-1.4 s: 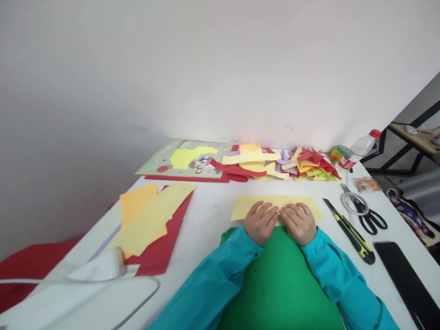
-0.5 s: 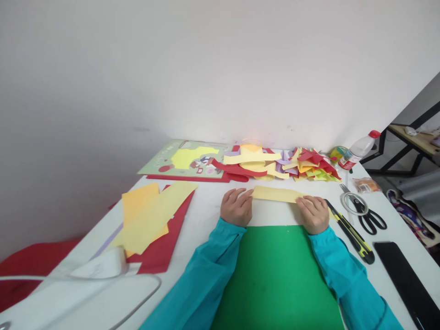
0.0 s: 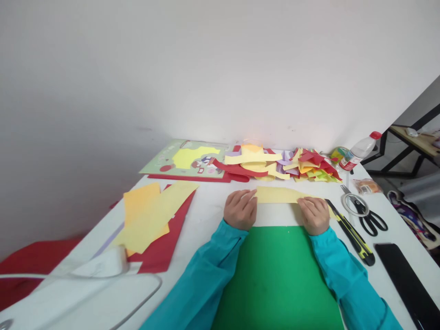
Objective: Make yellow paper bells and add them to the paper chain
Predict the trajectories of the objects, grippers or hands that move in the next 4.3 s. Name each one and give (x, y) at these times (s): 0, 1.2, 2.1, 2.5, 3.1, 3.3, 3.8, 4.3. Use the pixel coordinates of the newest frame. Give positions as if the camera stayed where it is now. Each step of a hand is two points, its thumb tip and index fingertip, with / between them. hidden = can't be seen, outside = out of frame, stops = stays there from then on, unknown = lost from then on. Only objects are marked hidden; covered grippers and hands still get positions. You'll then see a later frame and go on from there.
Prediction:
pale yellow creased paper sheet: (279, 195) (262, 196) (271, 203) (275, 203) (279, 195) (279, 194) (283, 193) (283, 203)
left hand: (256, 201)/(261, 200) (257, 203)/(265, 200) (274, 215)/(280, 214) (275, 216)/(280, 214) (256, 203)/(264, 200) (254, 202)/(261, 199) (247, 198)/(252, 196) (289, 225)/(290, 234)
right hand: (303, 207)/(296, 201) (306, 205)/(302, 201) (286, 216)/(280, 211) (289, 216)/(282, 211) (305, 207)/(297, 201) (307, 206)/(299, 199) (311, 205)/(303, 196) (300, 211)/(294, 203)

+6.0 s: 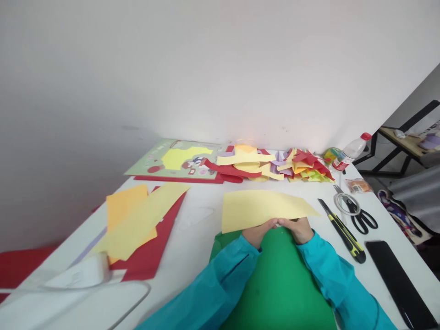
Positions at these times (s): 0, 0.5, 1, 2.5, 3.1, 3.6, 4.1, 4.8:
pale yellow creased paper sheet: (267, 206) (263, 198) (259, 192) (268, 204) (277, 206) (287, 199) (292, 198) (293, 197)
right hand: (278, 221)/(279, 208) (288, 214)/(289, 208) (300, 209)/(302, 206) (282, 216)/(280, 213) (281, 219)/(280, 215) (291, 213)/(293, 200) (297, 209)/(300, 196) (298, 208)/(300, 198)

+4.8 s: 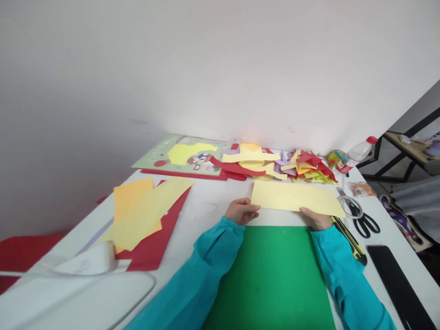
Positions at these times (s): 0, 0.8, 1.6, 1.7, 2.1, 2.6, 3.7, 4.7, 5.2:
pale yellow creased paper sheet: (296, 197) (297, 199) (282, 208) (281, 208) (283, 204) (288, 196) (271, 205) (276, 205) (264, 195)
left hand: (260, 207)/(248, 209) (259, 200)/(244, 208) (279, 228)/(284, 229) (278, 228)/(284, 230) (272, 222)/(277, 224) (256, 206)/(259, 207) (268, 215)/(273, 214) (274, 217)/(278, 215) (257, 206)/(263, 206)
right hand: (301, 209)/(303, 198) (301, 207)/(303, 207) (279, 217)/(284, 238) (279, 217)/(283, 238) (288, 210)/(292, 231) (301, 204)/(306, 220) (290, 216)/(288, 240) (286, 218)/(281, 216) (299, 208)/(295, 208)

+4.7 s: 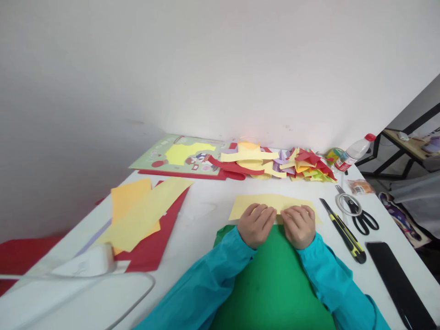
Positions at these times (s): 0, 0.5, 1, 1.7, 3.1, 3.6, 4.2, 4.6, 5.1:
pale yellow creased paper sheet: (275, 204) (262, 193) (256, 195) (297, 235) (275, 256) (268, 248) (284, 252) (281, 264) (273, 248)
left hand: (273, 216)/(276, 214) (256, 204)/(262, 204) (251, 200)/(256, 199) (271, 222)/(282, 218) (288, 228)/(286, 212) (267, 206)/(272, 196) (268, 202)/(259, 191) (286, 223)/(273, 203) (262, 214)/(258, 193)
right hand: (285, 217)/(280, 214) (298, 207)/(294, 206) (310, 199)/(308, 199) (302, 208)/(291, 210) (291, 222)/(290, 231) (297, 212)/(299, 215) (295, 213)/(299, 214) (285, 224)/(287, 224) (294, 214)/(298, 216)

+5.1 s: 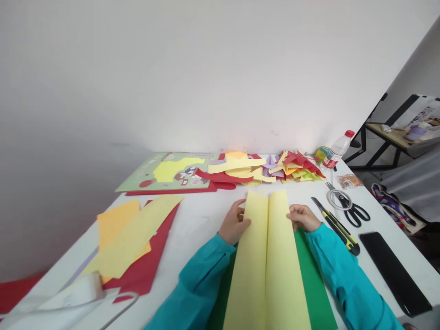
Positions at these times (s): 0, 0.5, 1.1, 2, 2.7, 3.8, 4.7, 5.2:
pale yellow creased paper sheet: (267, 252) (267, 251) (272, 260) (269, 250) (268, 254) (267, 258) stops
left hand: (253, 220)/(249, 199) (242, 219)/(239, 197) (271, 239)/(273, 223) (266, 222)/(268, 215) (264, 223)/(269, 214) (265, 222)/(267, 211) (265, 230)/(267, 212) unknown
right hand: (284, 215)/(290, 217) (288, 215)/(293, 216) (286, 208)/(290, 212) (276, 223)/(269, 218) (274, 231)/(269, 225) (271, 230)/(266, 229) stops

